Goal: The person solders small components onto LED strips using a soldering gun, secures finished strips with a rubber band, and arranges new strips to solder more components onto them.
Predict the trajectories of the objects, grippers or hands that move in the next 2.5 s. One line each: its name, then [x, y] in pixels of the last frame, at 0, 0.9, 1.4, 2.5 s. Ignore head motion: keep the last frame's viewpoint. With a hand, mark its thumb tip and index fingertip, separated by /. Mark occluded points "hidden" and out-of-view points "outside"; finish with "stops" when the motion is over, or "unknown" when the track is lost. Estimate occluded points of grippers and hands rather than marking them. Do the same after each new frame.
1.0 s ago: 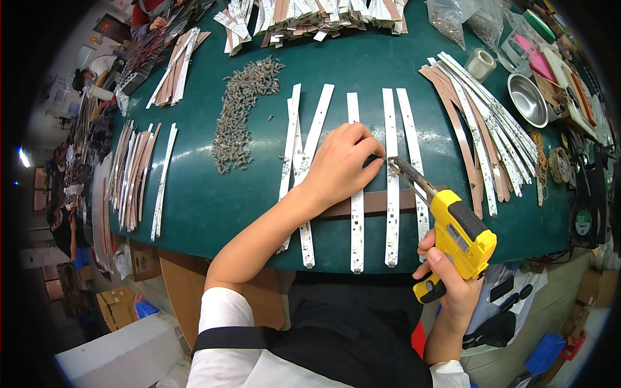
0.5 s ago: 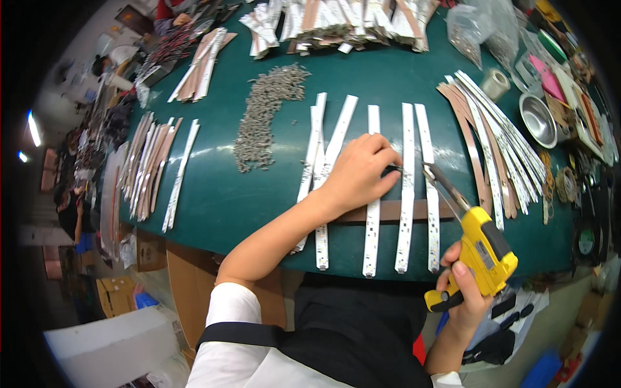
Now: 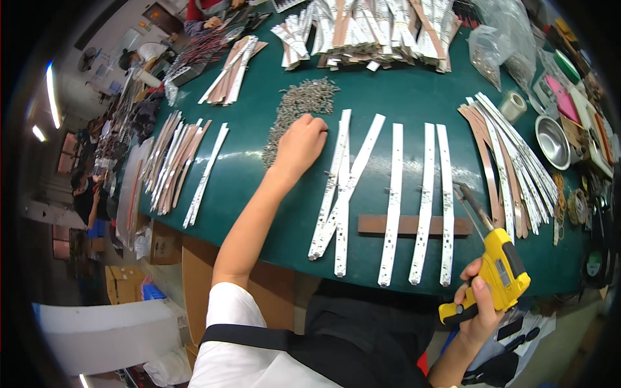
yellow soldering gun: [502, 268] [509, 278] [507, 275] [505, 274]
white LED strip: [426, 205] [426, 205] [406, 214] [400, 221]
left hand: [322, 132]/[322, 128] [439, 185]/[439, 181] [434, 182]/[439, 179] [434, 189]/[436, 185]
right hand: [477, 279]/[493, 248] [485, 288]/[503, 258] [482, 286]/[498, 256] [479, 285]/[496, 254]

